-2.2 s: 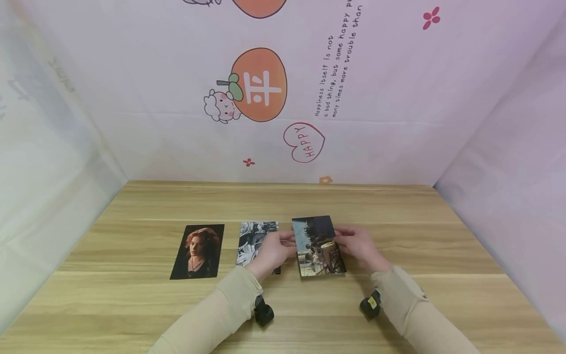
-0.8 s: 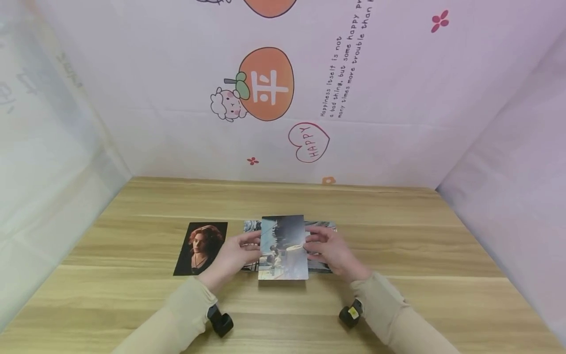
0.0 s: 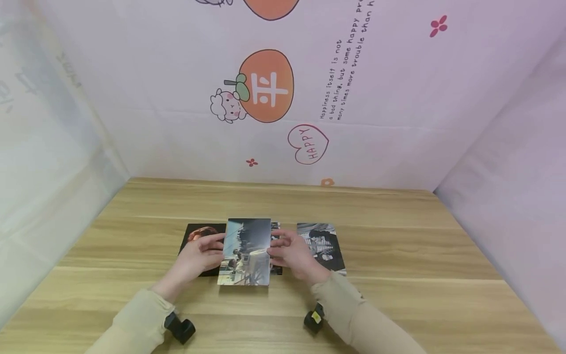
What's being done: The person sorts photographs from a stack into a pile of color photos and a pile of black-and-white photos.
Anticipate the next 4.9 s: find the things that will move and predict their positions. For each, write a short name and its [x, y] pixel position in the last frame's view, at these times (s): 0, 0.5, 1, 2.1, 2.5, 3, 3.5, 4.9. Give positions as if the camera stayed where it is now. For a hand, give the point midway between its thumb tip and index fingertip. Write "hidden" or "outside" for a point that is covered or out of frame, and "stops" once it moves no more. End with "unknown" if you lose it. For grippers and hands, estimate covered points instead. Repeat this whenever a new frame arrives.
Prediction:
color photo of a sunny outdoor scene: [246, 252] [226, 252] [209, 252] [200, 248] stops
left hand: [230, 245] [211, 247] [194, 248] [185, 244] [184, 244] [184, 245] [186, 241] [254, 237]
right hand: [275, 242] [254, 241] [239, 244] [228, 245] [226, 243] [225, 244] [233, 241] [288, 238]

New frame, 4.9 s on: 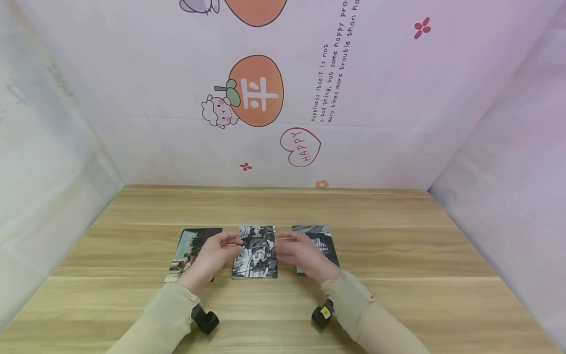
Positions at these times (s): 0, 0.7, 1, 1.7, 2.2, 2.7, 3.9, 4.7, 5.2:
black-and-white photo of people by window blinds: [319, 246] [319, 246] [319, 246] [319, 246] [319, 246] [316, 250] [316, 247] [300, 254] [286, 254]
left hand: [248, 241] [278, 237] [286, 236] [299, 241] [301, 244] [302, 245] [300, 242] [283, 247] [271, 248]
right hand: [282, 241] [316, 230] [327, 229] [341, 233] [341, 236] [339, 238] [341, 236] [326, 241] [312, 240]

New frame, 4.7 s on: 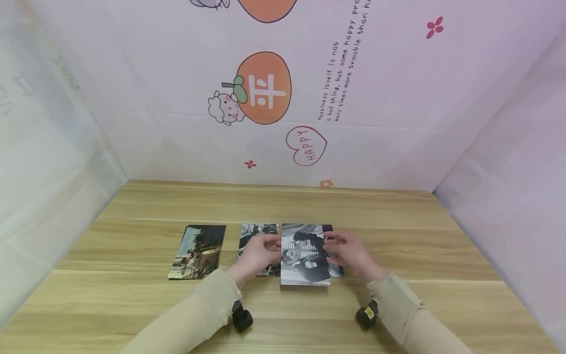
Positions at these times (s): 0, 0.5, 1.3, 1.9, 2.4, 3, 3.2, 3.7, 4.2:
black-and-white photo of people by window blinds: [304, 254] [290, 253] [267, 245] [260, 247] stops
left hand: [287, 246] [275, 247] [252, 239] [244, 241] [245, 241] [246, 243] [247, 242] [246, 243] [251, 238]
right hand: [330, 241] [317, 240] [293, 231] [285, 233] [285, 235] [284, 236] [284, 236] [283, 235] [293, 233]

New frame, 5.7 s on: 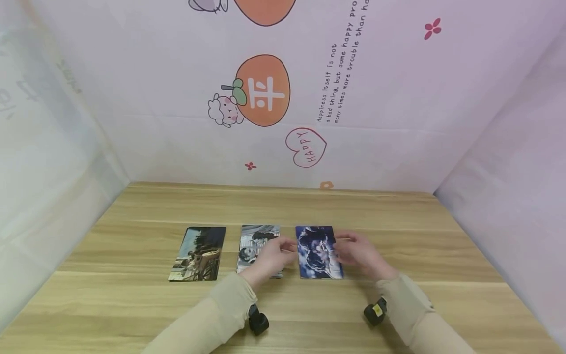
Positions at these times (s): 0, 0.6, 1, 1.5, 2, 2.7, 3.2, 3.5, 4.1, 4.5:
blue-toned color photo: [318, 252] [318, 252] [319, 250] [319, 250] [319, 249] [317, 250] [309, 247] [302, 245] [287, 246] [277, 246]
left hand: [304, 251] [308, 251] [309, 251] [309, 252] [310, 251] [301, 248] [295, 245] [289, 241] [273, 242] [264, 243]
right hand: [340, 242] [348, 244] [346, 246] [346, 246] [347, 244] [343, 244] [336, 241] [331, 240] [317, 239] [308, 240]

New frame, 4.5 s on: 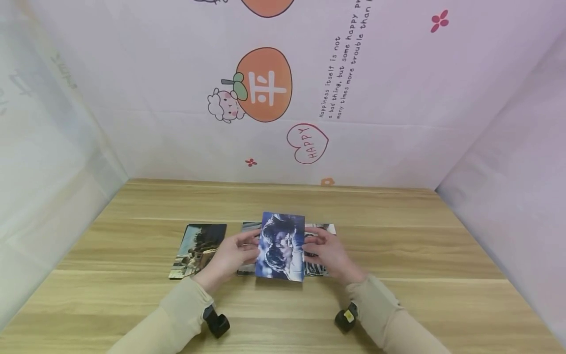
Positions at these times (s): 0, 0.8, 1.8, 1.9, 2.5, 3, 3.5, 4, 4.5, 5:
blue-toned color photo: [280, 246] [258, 249] [219, 247] [215, 247] [202, 250] stops
left hand: [266, 241] [241, 244] [203, 245] [200, 245] [187, 248] [185, 247] [185, 248] [183, 247] [193, 242] [218, 237]
right hand: [310, 238] [285, 240] [248, 238] [244, 237] [231, 240] [229, 240] [229, 241] [230, 239] [243, 231] [263, 231]

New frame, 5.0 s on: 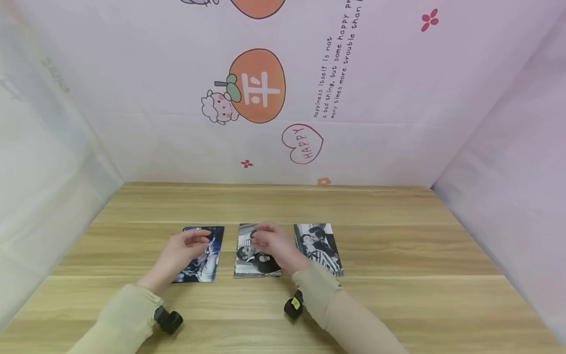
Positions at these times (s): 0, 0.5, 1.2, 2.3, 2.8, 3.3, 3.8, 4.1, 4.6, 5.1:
left hand: [214, 239] [242, 237] [276, 242] [304, 245] stops
right hand: [260, 232] [284, 230] [315, 230] [344, 233] [344, 236] [343, 237] [343, 237] [343, 235] [343, 235] [340, 238]

